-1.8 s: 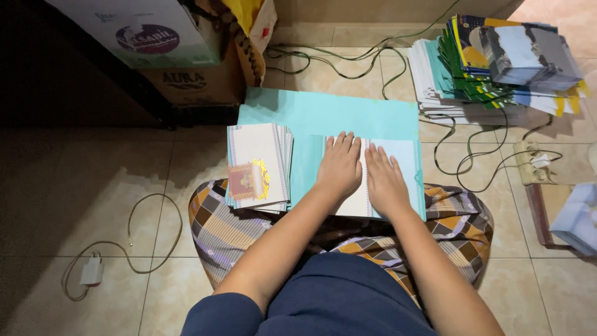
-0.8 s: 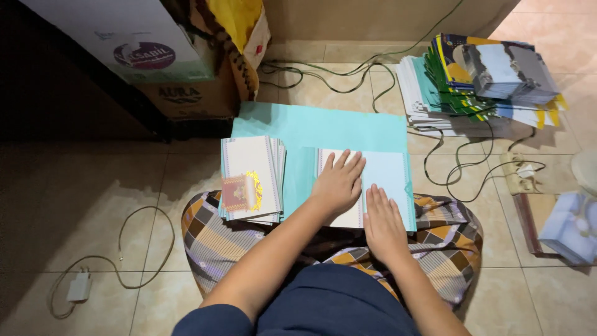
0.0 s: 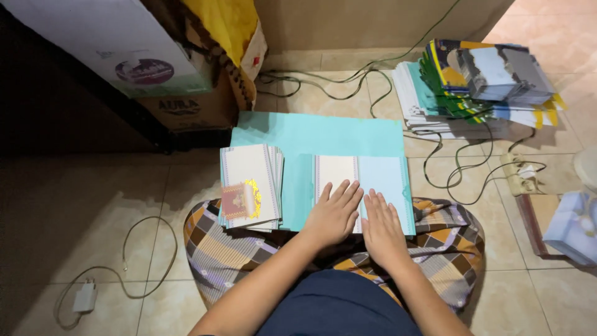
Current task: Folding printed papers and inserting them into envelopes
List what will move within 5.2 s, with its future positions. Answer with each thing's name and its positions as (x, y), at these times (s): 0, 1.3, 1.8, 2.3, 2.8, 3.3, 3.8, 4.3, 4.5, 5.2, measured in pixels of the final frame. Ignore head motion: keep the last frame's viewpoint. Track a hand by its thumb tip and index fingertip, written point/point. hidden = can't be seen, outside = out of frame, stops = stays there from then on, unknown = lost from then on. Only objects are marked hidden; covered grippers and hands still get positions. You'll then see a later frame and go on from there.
cream and teal invitation card with gold emblem: (349, 192) (330, 184) (326, 192) stops
left hand: (357, 213)/(362, 190) (305, 173)/(295, 159) (338, 185)/(334, 166) (336, 189)/(336, 168) (335, 190)/(335, 169) (336, 191)/(335, 170) (335, 190)/(335, 169) (336, 191)/(334, 170) (336, 191)/(334, 169) (354, 181)/(348, 159)
right hand: (363, 219)/(365, 198) (365, 201)/(363, 195) (344, 217)/(344, 206) (355, 205)/(343, 181) (351, 183)/(339, 163) (359, 232)/(347, 206) (349, 185)/(340, 164) (353, 207)/(343, 187) (348, 175)/(337, 158) (359, 223)/(354, 199)

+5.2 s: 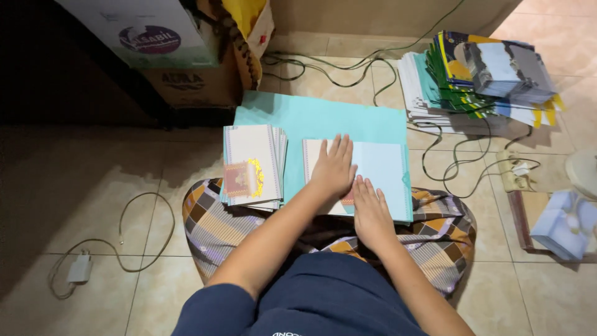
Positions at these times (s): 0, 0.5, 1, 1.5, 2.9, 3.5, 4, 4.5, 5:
left hand: (356, 166)/(351, 143) (335, 179)/(338, 161) (341, 186)/(349, 171) (342, 187)/(344, 182) (340, 184)/(335, 158) (340, 184)/(335, 158) (340, 185)/(336, 159) (343, 186)/(337, 159) (346, 181)/(338, 155)
right hand: (359, 208)/(355, 184) (339, 209)/(351, 189) (361, 196)/(369, 182) (347, 197)/(347, 182) (347, 179)/(347, 158) (344, 167)/(347, 145) (346, 197)/(348, 174) (348, 176)/(349, 154) (349, 199)/(349, 178)

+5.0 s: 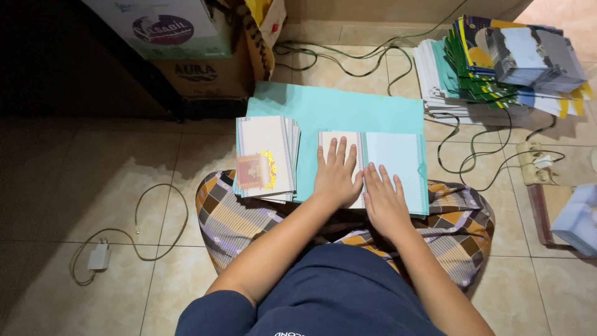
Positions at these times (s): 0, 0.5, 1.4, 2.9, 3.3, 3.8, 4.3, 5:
left hand: (362, 173)/(353, 147) (356, 170)/(352, 146) (357, 168)/(352, 145) (357, 169)/(352, 144) (357, 169)/(352, 144) (357, 169)/(352, 145) (365, 156)/(366, 137) (361, 187)/(359, 162)
right hand: (365, 192)/(365, 170) (365, 177)/(363, 155) (364, 183)/(363, 161) (364, 180)/(364, 158) (364, 179)/(364, 157) (363, 174)/(363, 151) (366, 189)/(366, 168) (364, 158)/(365, 137)

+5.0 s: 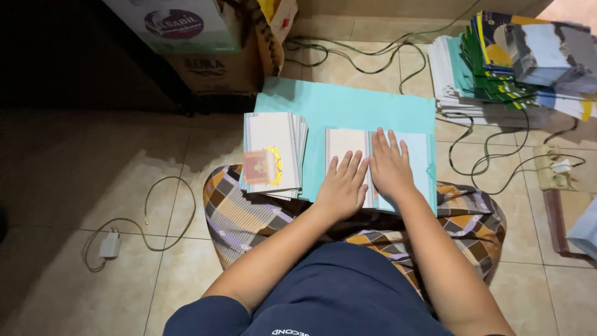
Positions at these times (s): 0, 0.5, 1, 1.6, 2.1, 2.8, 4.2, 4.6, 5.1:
cream and teal invitation card with gold emblem: (350, 166) (349, 166) (349, 167) (337, 151) (335, 148) (305, 140) (272, 151) stops
stack of unfolded pale blue and teal sheets: (410, 173) (410, 173) (410, 173) (410, 173) (410, 173) (410, 173) (410, 173) (378, 171) (390, 174)
left hand: (367, 187)/(366, 160) (366, 184)/(370, 162) (370, 223)/(373, 188) (367, 198)/(360, 186) (351, 192)/(356, 164) (288, 149)/(280, 134) (371, 271)/(362, 255) (353, 155)/(332, 134) (348, 150)/(323, 131)
right hand: (372, 157)/(374, 135) (375, 189)/(374, 169) (387, 183)/(382, 170) (382, 185)/(377, 174) (367, 124)/(375, 118) (394, 134)/(377, 135) (403, 170)/(396, 169) (437, 179)/(436, 175) (445, 184)/(452, 174)

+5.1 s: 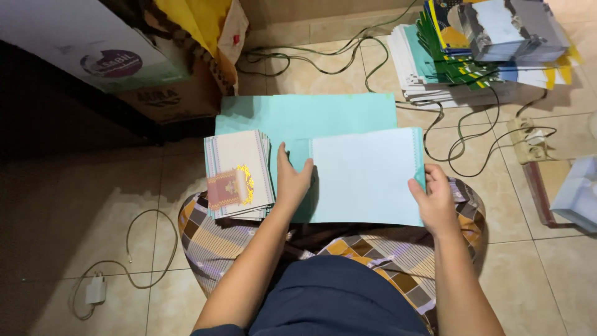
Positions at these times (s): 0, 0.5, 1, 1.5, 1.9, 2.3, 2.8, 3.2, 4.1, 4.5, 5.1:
stack of unfolded pale blue and teal sheets: (356, 177) (366, 182) (365, 174) (362, 174) (348, 169) (374, 180) stops
left hand: (310, 160)/(284, 144) (301, 179)/(287, 163) (305, 175)/(297, 167) (367, 187)/(371, 162) (366, 188)/(368, 164) (313, 156)/(316, 139) (356, 180)/(358, 157) (357, 180)/(354, 154) (355, 176)/(350, 150) (357, 168)/(354, 145) (350, 174)/(356, 151)
right hand: (411, 180)/(416, 168) (417, 193)/(425, 172) (413, 184)/(418, 181) (406, 170)/(408, 161) (410, 172)/(415, 158) (370, 188)/(362, 172) (370, 172)/(362, 149) (372, 197)/(364, 173) (371, 170)/(365, 149) (372, 193)/(369, 169) (369, 167)/(365, 145)

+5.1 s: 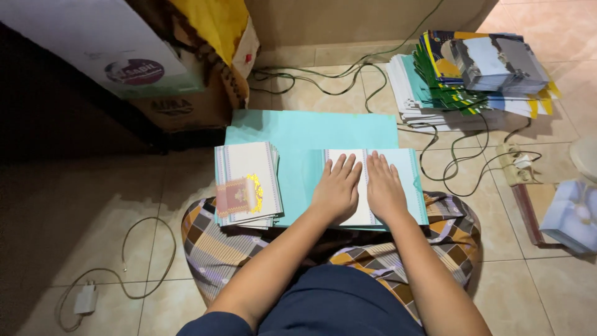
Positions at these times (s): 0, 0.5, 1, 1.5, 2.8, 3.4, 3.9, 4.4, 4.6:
cream and teal invitation card with gold emblem: (356, 187) (353, 186) (352, 188) (352, 186) (371, 168) (335, 187) stops
left hand: (356, 185)/(361, 165) (354, 185)/(356, 164) (354, 184)/(356, 164) (355, 183)/(356, 163) (337, 174)/(342, 169) (343, 183)/(345, 162) stops
right hand: (373, 180)/(369, 159) (373, 189)/(365, 170) (374, 209)/(366, 186) (368, 165)/(362, 148) (396, 195)/(423, 168) (363, 208)/(364, 188) (363, 206)/(350, 184) (357, 178)/(345, 158) (358, 195)/(347, 171)

